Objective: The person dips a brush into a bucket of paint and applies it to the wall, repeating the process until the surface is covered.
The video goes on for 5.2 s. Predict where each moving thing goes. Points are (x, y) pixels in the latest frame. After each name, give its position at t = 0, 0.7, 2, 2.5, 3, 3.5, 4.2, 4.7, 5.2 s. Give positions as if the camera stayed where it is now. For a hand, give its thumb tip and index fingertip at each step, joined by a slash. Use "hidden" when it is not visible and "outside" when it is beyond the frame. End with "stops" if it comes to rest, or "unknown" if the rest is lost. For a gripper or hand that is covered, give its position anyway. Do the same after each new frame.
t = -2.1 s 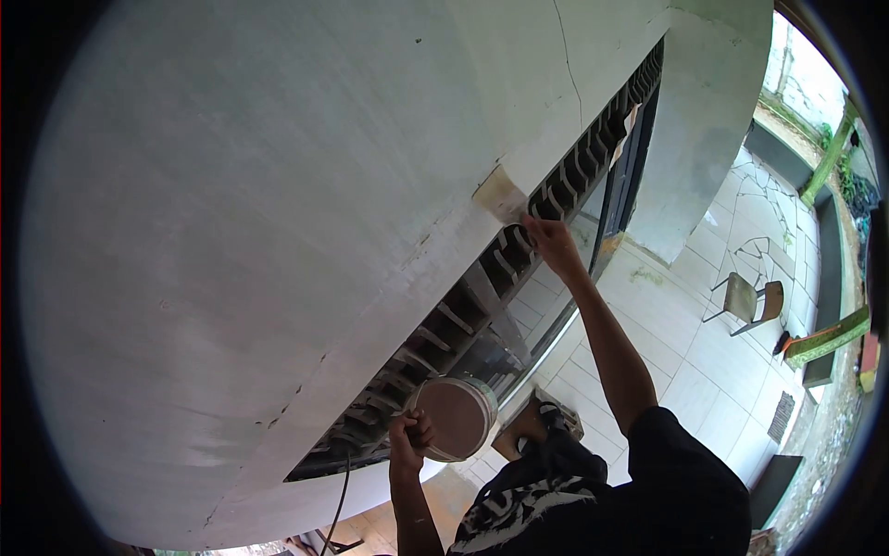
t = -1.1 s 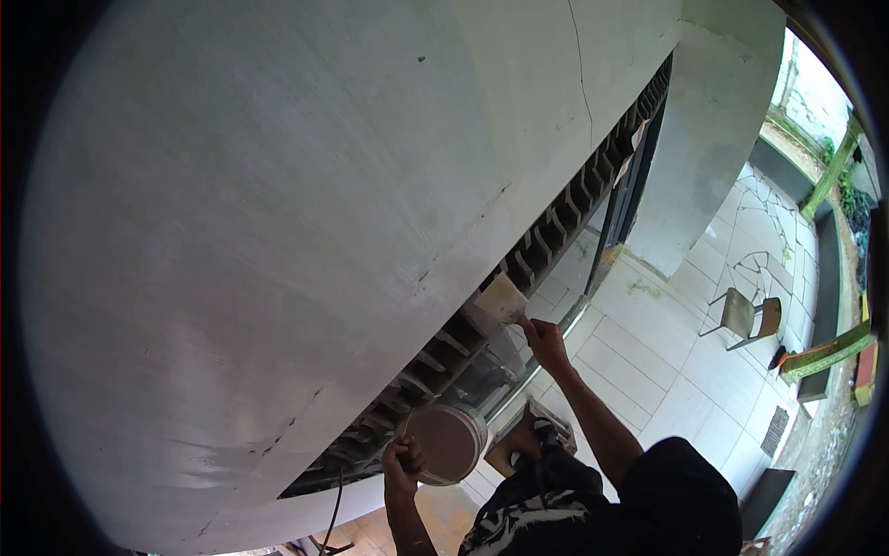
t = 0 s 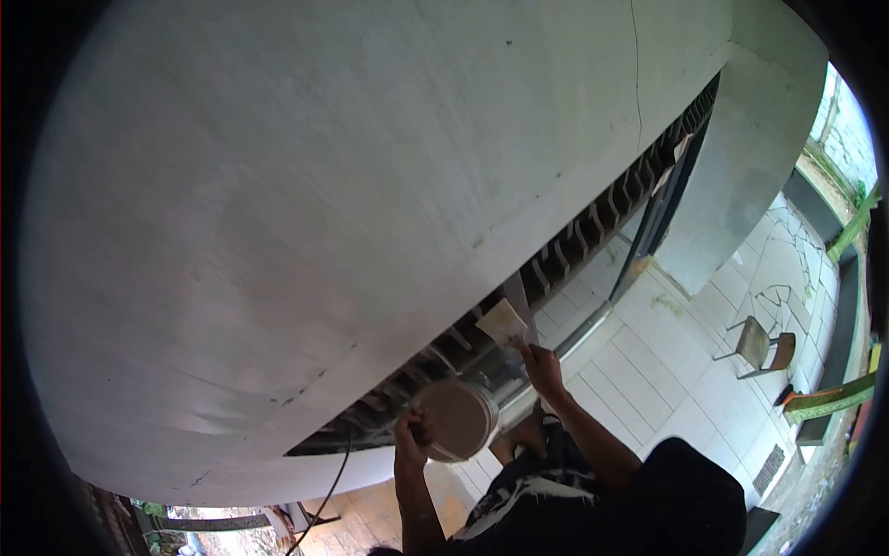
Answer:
wide paintbrush: (514, 335) (482, 338) (559, 279) (561, 230) (561, 222) (571, 258) (513, 259) (506, 302) (559, 344)
small white paint bucket: (454, 418) (455, 421) (476, 403) (485, 399) (492, 401) (489, 401) (478, 405) (463, 406) (490, 394)
left hand: (416, 413)/(417, 413) (420, 417)/(422, 417) (436, 397)/(438, 399) (444, 395)/(448, 395) (453, 394)/(456, 395) (448, 394)/(451, 396) (440, 397)/(441, 398) (429, 397)/(432, 397) (459, 372)/(462, 368)
right hand: (516, 334)/(521, 344) (491, 342)/(499, 352) (563, 283)/(566, 300) (572, 251)/(570, 275) (572, 236)/(574, 258) (580, 257)/(584, 281) (528, 275)/(530, 293) (515, 311)/(523, 323) (595, 345)/(588, 331)

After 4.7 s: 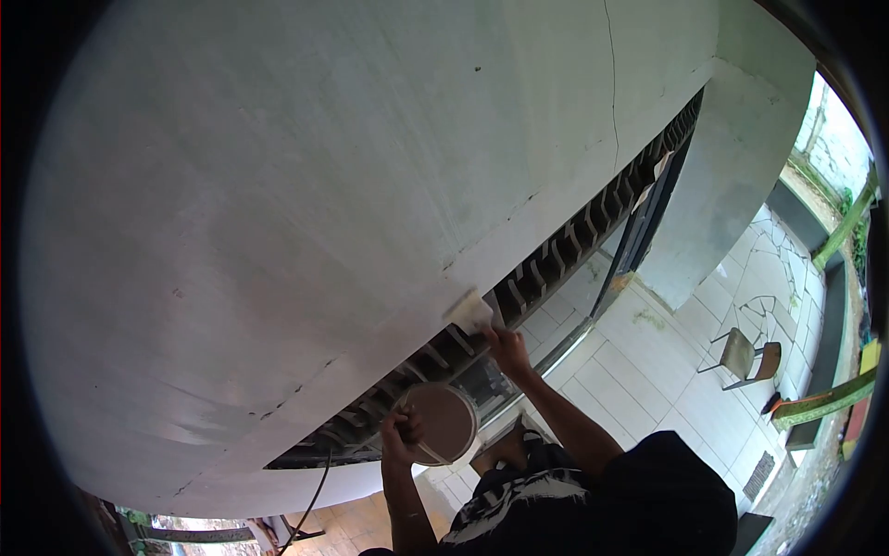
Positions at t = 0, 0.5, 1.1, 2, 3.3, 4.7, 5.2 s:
wide paintbrush: (479, 321) (527, 365) (518, 356) (495, 335) (519, 393) outside outside
small white paint bucket: (436, 423) (460, 412) (492, 407) (458, 402) (471, 406) (461, 415) (459, 407)
left hand: (403, 414)/(405, 414) (429, 390)/(432, 386) (468, 368)/(475, 365) (428, 371)/(429, 369) (442, 382)/(446, 381) (423, 391)/(426, 390) (425, 388)/(426, 387)
right hand: (488, 330)/(496, 342) (563, 365)/(556, 352) (479, 385)/(471, 381) (567, 348)/(560, 330) (550, 406)/(544, 394) outside outside

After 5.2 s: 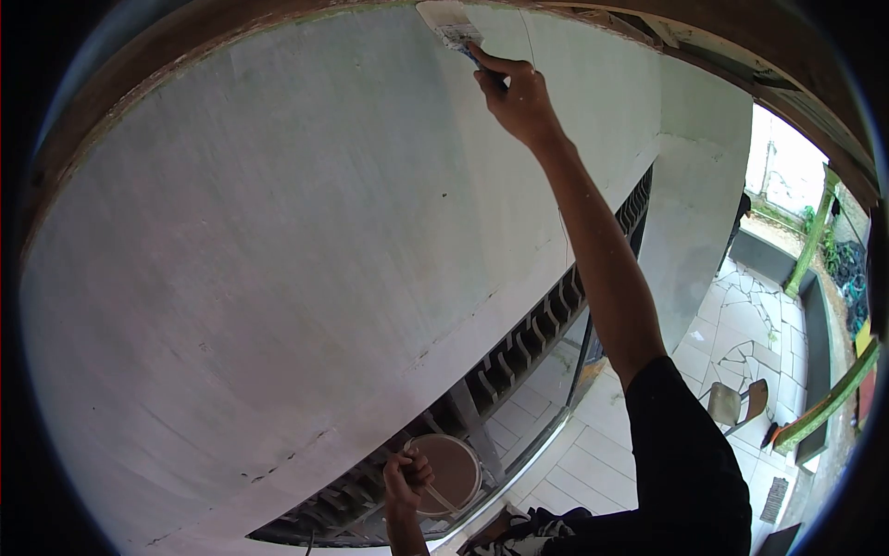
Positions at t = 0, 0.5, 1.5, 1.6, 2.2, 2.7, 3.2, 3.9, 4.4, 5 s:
wide paintbrush: (463, 38) (491, 137) (506, 51) (497, 44) (495, 133) (478, 61) (528, 225) (505, 120) (541, 247) (533, 309)
small white paint bucket: (440, 474) (443, 471) (445, 484) (441, 481) (433, 473) (448, 468) (461, 466) (455, 473) (444, 478) (449, 479)
left hand: (408, 458)/(409, 457) (415, 455)/(418, 454) (414, 464)/(418, 462) (412, 464)/(415, 462) (406, 459)/(409, 458) (414, 454)/(416, 453) (431, 444)/(434, 444) (429, 455)/(432, 454) (417, 462)/(419, 462) (419, 463)/(423, 463)
right hand: (482, 71)/(473, 46) (514, 181)/(503, 152) (516, 96)/(523, 73) (508, 82)/(513, 62) (512, 168)/(501, 146) (499, 94)/(481, 68) (548, 252)/(533, 230) (530, 165)/(514, 142) (555, 267)/(551, 251) (544, 309)/(551, 338)

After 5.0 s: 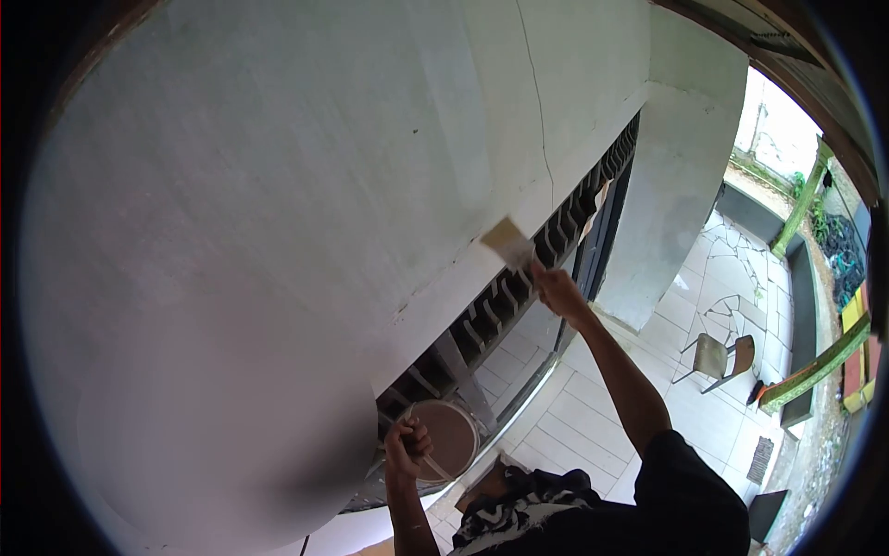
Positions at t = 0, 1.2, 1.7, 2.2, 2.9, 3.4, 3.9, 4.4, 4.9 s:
wide paintbrush: (520, 254) (526, 266) outside outside (449, 25) (505, 212) (493, 221) outside (508, 284)
small white paint bucket: (439, 441) (438, 448) (421, 447) (423, 444) (429, 439) (433, 442) (431, 440) (431, 450) (425, 446)
left hand: (407, 426)/(412, 425) (402, 435)/(404, 437) (385, 434)/(388, 434) (388, 430)/(391, 430) (394, 428)/(399, 426) (398, 428)/(400, 427) (397, 428)/(399, 428) (396, 435)/(398, 436) (390, 435)/(392, 435)
right hand: (531, 254)/(539, 285) (533, 279)/(533, 281) outside (477, 19)/outside (485, 82)/(469, 44) (519, 254)/(511, 224) (515, 260)/(504, 236) (479, 31)/(467, 0) (517, 293)/(511, 277)

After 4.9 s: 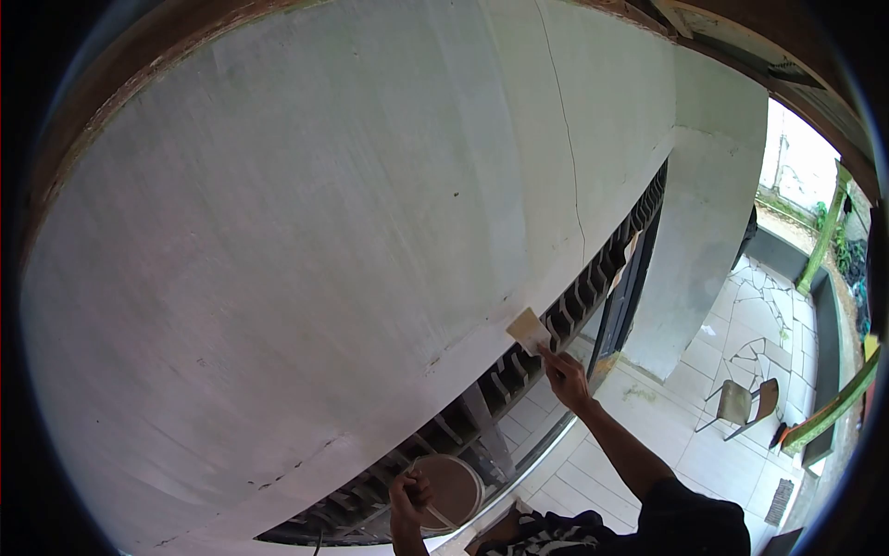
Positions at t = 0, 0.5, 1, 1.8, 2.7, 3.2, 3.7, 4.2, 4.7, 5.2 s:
wide paintbrush: (538, 341) (495, 49) (548, 222) (532, 326) (474, 25) (534, 334) (491, 63) (532, 243) (544, 409) (511, 459)
right hand: (546, 349)/(541, 334) (518, 92)/(511, 66) (564, 263)/(557, 236) (545, 344)/(538, 323) (505, 75)/(494, 44) (545, 345)/(539, 325) (514, 105)/(507, 77) (546, 285)/(540, 255) (552, 423)/(552, 403) (544, 457)/(535, 447)

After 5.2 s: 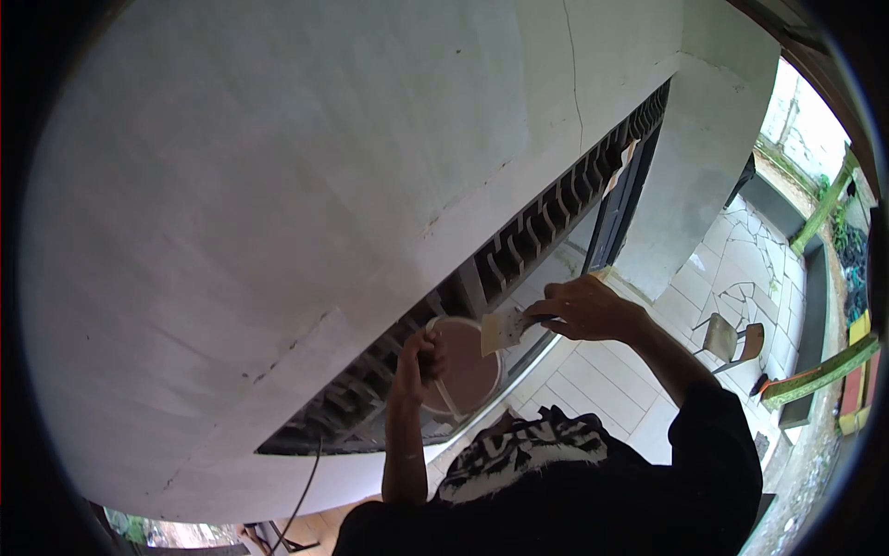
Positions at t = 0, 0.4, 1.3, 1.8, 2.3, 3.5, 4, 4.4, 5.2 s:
wide paintbrush: (513, 325) (484, 355) (474, 368) (505, 377) (522, 381) (488, 369) (480, 393) (479, 385) (564, 123)
small white paint bucket: (458, 366) (463, 366) (462, 382) (476, 375) (499, 368) (426, 380) (418, 400) (423, 398) (433, 395)
left hand: (430, 341)/(431, 340) (444, 335)/(449, 331) (444, 353)/(446, 352) (458, 353)/(456, 357) (476, 351)/(476, 354) (412, 353)/(410, 366) (393, 361)/(391, 367) (394, 351)/(377, 341) (399, 334)/(383, 337)
right hand: (546, 323)/(537, 312) (500, 347)/(496, 344) (490, 370)/(485, 362) (535, 393)/(530, 379) (539, 421)/(536, 382) (510, 397)/(511, 380) (504, 419)/(504, 399) (505, 410)/(508, 383) (588, 166)/(594, 135)

